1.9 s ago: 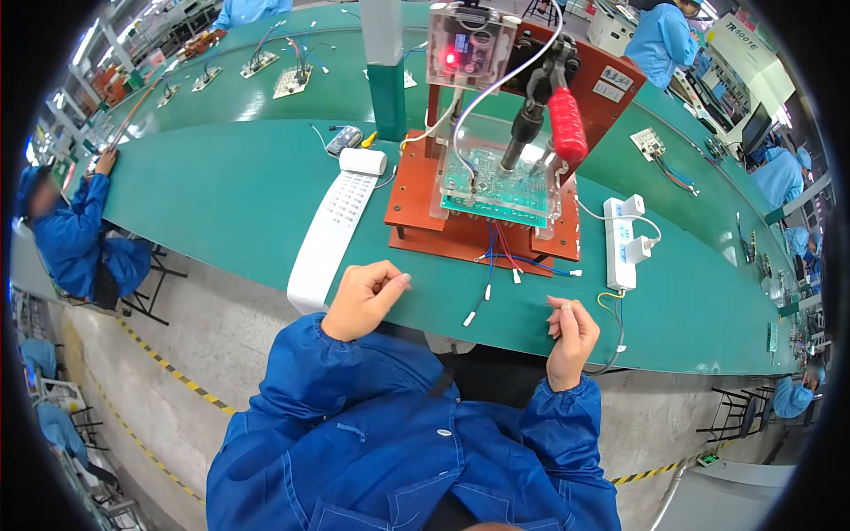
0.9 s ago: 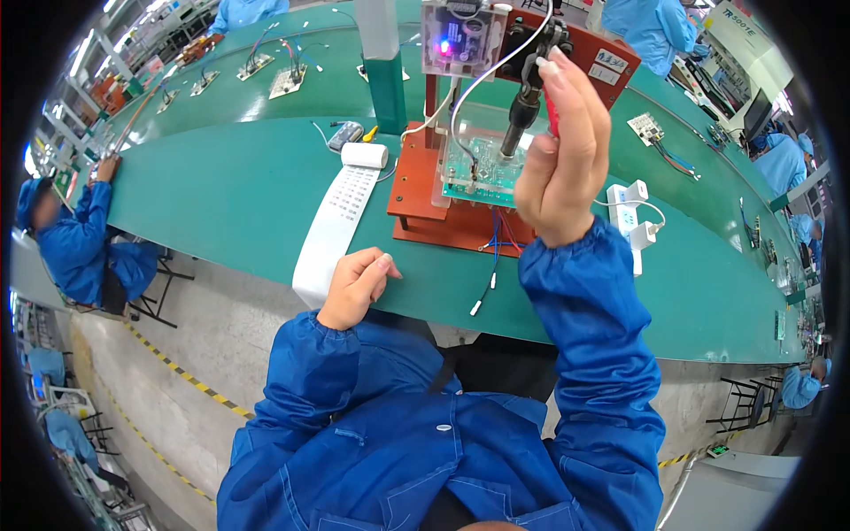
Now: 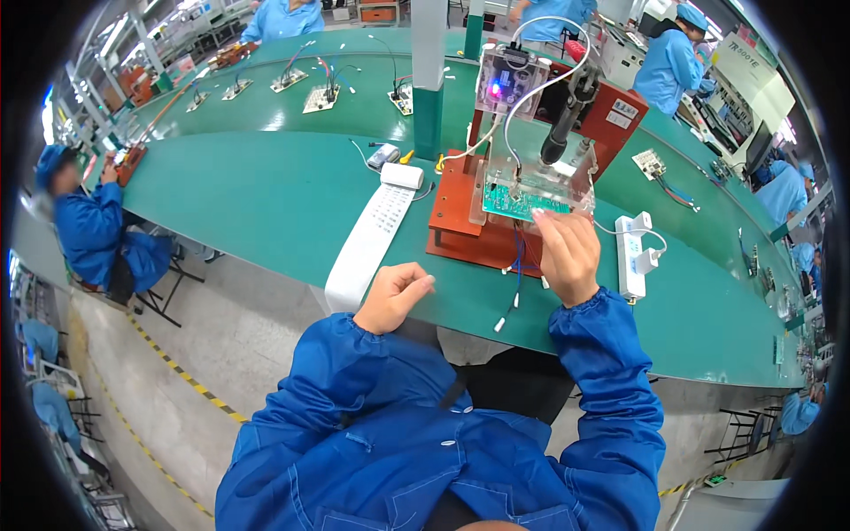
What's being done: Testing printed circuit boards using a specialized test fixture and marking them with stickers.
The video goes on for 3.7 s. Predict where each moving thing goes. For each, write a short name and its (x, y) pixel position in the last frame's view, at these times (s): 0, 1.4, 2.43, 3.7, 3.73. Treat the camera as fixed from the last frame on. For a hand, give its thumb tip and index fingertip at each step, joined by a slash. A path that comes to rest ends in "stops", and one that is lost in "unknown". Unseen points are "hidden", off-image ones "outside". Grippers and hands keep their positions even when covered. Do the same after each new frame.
circuit board with wires: (526, 203) (476, 325) (486, 322) hidden hidden
left hand: (428, 280)/(427, 294) (464, 354)/(479, 283) (470, 348)/(484, 274) (471, 316)/(462, 305) (466, 317)/(455, 309)
right hand: (545, 228)/(538, 214) (520, 315)/(521, 313) (506, 359)/(524, 289) (611, 172)/(606, 161) (607, 178)/(603, 167)

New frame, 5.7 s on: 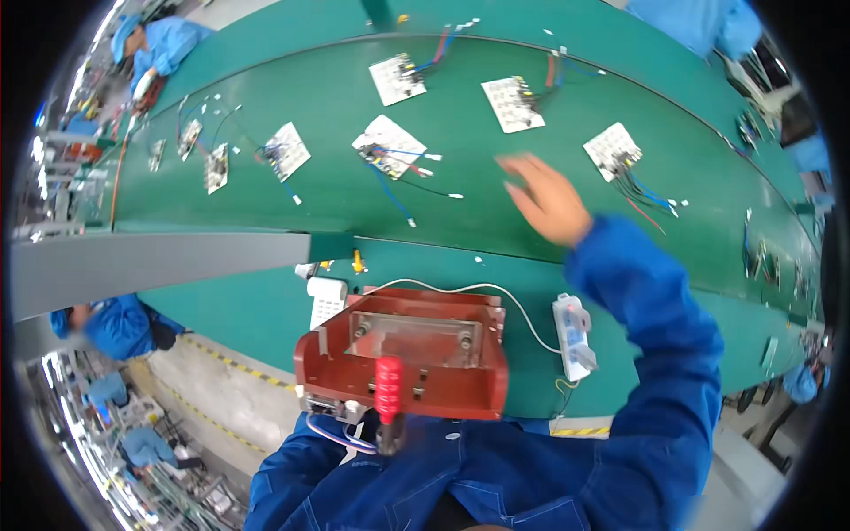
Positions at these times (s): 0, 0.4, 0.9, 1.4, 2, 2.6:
circuit board with wires: (396, 78) (420, 80) (626, 277) (471, 454) (412, 471) (420, 451)
left hand: (376, 327)/(375, 316) (353, 382)/(346, 370) (366, 373)/(357, 363) (392, 391)/(384, 391) (399, 459)/(420, 450) (386, 474)/(426, 428)
right hand: (543, 202)/(532, 180) (446, 81)/(444, 75) (678, 237)/(668, 203) (529, 425)/(527, 415) (433, 440)/(419, 424) (414, 437)/(407, 418)

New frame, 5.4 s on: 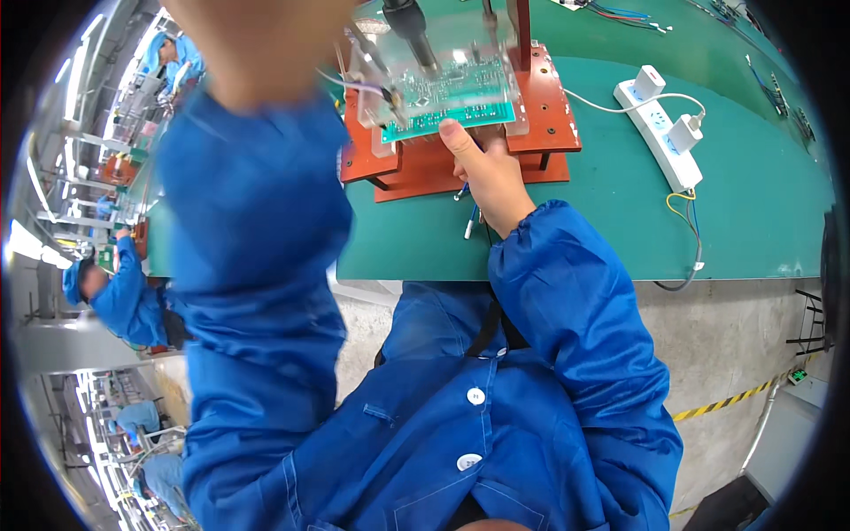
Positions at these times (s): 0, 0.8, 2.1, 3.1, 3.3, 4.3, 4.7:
circuit board with wires: (448, 104) (447, 105) (447, 105) (447, 105) (447, 105) (480, 196) (500, 267)
left hand: outside (341, 226)/(317, 187) (314, 214)/(302, 189) (370, 245)/(365, 222) (405, 252)/(405, 232) (398, 276)/(367, 235) (467, 312)/(492, 231)
right hand: (448, 124)/(461, 127) (376, 249)/(370, 232) (350, 227)/(348, 221) (406, 22)/outside outside (560, 185)/(529, 136) (537, 229)/(525, 205)

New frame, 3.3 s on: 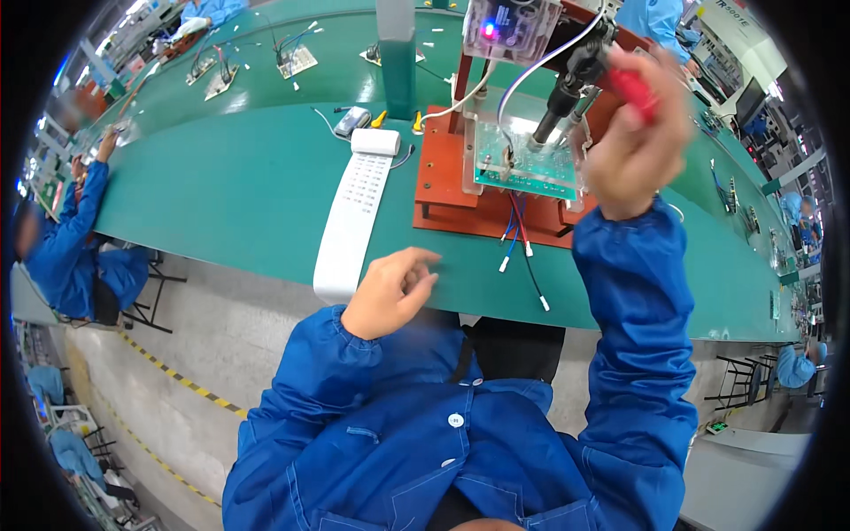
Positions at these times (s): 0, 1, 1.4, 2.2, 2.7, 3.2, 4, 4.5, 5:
circuit board with wires: (527, 167) (560, 252) (513, 307) (513, 313) (511, 312) (507, 309) (725, 242) (540, 71) (548, 77)
test fixture clamp lever with red handle: (634, 93) (588, 1) stops
left hand: (429, 279)/(432, 261) (432, 301)/(424, 256) (474, 343)/(516, 276) (468, 346)/(508, 279) (466, 345)/(509, 279) (469, 338)/(506, 273) (496, 354)/(515, 277) (487, 351)/(511, 306) (463, 335)/(476, 296)
right hand: (642, 68)/(660, 29) (610, 256)/(614, 222) (545, 281)/(536, 259) (549, 307)/(551, 303) (549, 303)/(555, 297) (543, 321)/(544, 295) (700, 277)/(727, 258) (533, 111)/(529, 75) (623, 157)/(620, 140)

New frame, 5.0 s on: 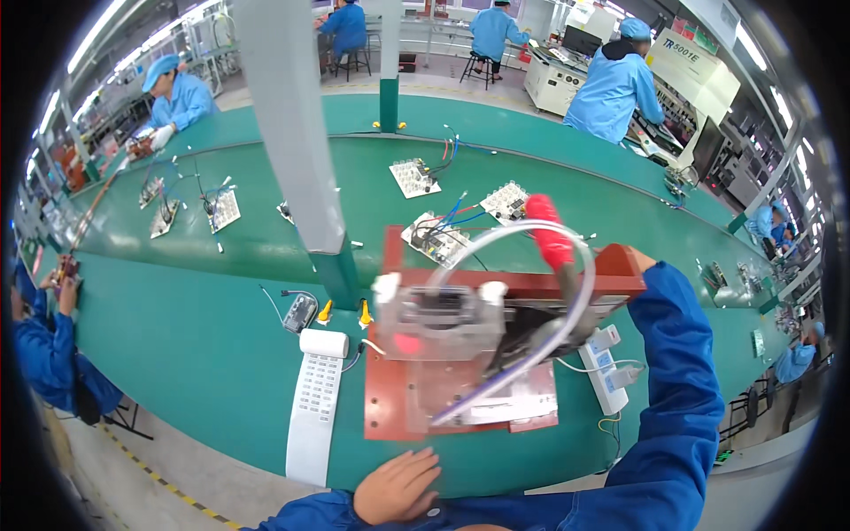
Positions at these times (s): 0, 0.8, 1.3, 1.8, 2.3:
circuit board with wires: (506, 203) (524, 201) (524, 205) hidden hidden
left hand: (433, 499)/(442, 470) (371, 484)/(364, 473) (375, 468)/(372, 456) (547, 498)/(560, 493) (506, 510)/(505, 506)
right hand: (589, 281)/(585, 258) (559, 242)/(566, 224) (584, 249)/(586, 249) (654, 308)/(637, 292) (658, 341)/(626, 307)

